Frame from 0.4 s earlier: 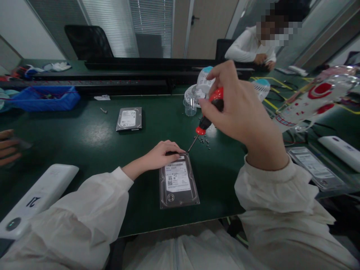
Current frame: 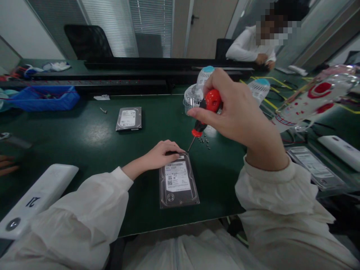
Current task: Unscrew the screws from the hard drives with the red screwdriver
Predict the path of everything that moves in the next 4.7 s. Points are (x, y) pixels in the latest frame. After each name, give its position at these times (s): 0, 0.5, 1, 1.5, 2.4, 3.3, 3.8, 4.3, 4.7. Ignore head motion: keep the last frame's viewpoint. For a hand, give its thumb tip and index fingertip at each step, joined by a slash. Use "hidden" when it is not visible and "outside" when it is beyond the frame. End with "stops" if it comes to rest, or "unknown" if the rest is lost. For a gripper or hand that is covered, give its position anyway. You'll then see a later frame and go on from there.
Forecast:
right hand: (188, 112)/(205, 100) (201, 107)/(187, 101) (199, 115)/(200, 96) (200, 113)/(191, 105) (195, 106)/(183, 97) (201, 107)/(191, 101) (192, 112)/(185, 94) (198, 108)/(186, 94) (194, 106)/(184, 89)

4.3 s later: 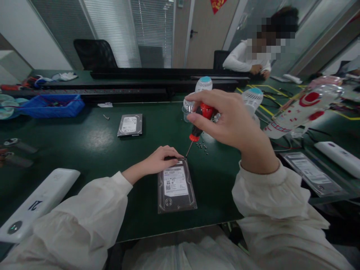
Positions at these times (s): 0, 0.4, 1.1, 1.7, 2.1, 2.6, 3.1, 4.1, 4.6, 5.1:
right hand: (192, 117)/(182, 104) (189, 114)/(180, 100) (191, 114)/(188, 99) (191, 106)/(181, 104) (184, 114)/(173, 104) (186, 116)/(178, 105) (195, 117)/(188, 109) (194, 116)/(188, 105) (188, 118)/(181, 111) (190, 112)/(189, 106)

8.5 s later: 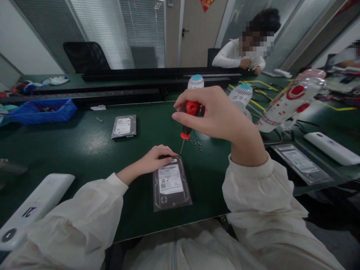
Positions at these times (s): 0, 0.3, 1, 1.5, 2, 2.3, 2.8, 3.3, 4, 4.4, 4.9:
red and black screwdriver: (187, 130) (188, 130) (188, 129) (187, 129) (187, 129) (187, 129) (188, 129) (196, 112) (201, 172) stops
right hand: (176, 116)/(178, 115) (182, 118)/(173, 114) (173, 114)/(180, 105) (177, 113)/(179, 108) (179, 115)/(179, 107) (173, 115)/(179, 108) (182, 117)/(181, 111) (194, 105)/(196, 102) (202, 190)/(197, 181) (215, 167)/(208, 166) (205, 150)/(203, 150)

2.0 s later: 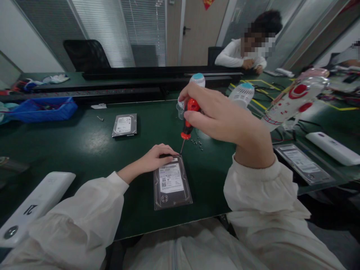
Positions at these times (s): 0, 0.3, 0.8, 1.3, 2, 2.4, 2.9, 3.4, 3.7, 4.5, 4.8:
red and black screwdriver: (188, 127) (187, 128) (189, 128) (197, 111) (202, 172) stops
dark hard drive with white label: (172, 181) (172, 181) (172, 181) (172, 181) (172, 181) (172, 181) (172, 181) (172, 181) (172, 181) (172, 166) (171, 166)
small metal screw: hidden hidden hidden hidden hidden hidden hidden hidden (200, 151) (190, 162) (186, 163)
left hand: (173, 157)/(180, 157) (173, 157)/(180, 157) (174, 157)/(180, 157) (173, 157)/(179, 156) (172, 158)/(179, 156) (172, 158)/(179, 156) (171, 154)/(176, 151) (188, 219)/(187, 197) (181, 205)/(188, 197) (177, 186)/(187, 180) (178, 186)/(186, 180)
right hand: (179, 114)/(180, 106) (174, 114)/(180, 107) (183, 116)/(182, 110) (195, 104)/(198, 100) (202, 189)/(198, 180) (215, 166)/(209, 165) (206, 149)/(203, 150) (203, 149)/(202, 151) (202, 149)/(203, 152) (190, 161)/(193, 164) (186, 163)/(189, 166)

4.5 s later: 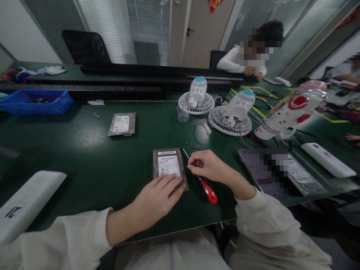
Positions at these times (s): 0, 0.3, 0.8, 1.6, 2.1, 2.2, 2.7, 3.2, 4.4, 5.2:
red and black screwdriver: (202, 181) (202, 181) (202, 181) (202, 181) (202, 181) (202, 181) (202, 181) (202, 181) (201, 178) (273, 169)
right hand: (188, 165)/(191, 169) (184, 168)/(186, 171) (181, 167)/(185, 171) (181, 167)/(185, 170) (181, 167)/(185, 171) (181, 167)/(185, 170) (181, 168)/(186, 171) (181, 168)/(185, 171) (201, 192)/(207, 184) (287, 165)/(303, 140)

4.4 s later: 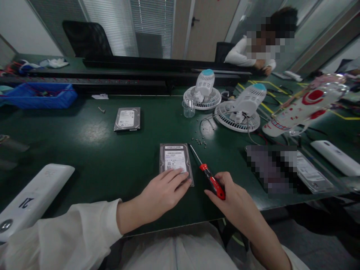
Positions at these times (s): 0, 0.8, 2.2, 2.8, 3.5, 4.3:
red and black screwdriver: (208, 174) (291, 167) (210, 130) (207, 130) (201, 127) (204, 130)
right hand: (208, 188)/(214, 180) (306, 162)/(329, 136) (203, 126)/(213, 99) (196, 133)/(200, 107) (205, 117)/(185, 98) (197, 120)/(194, 111)

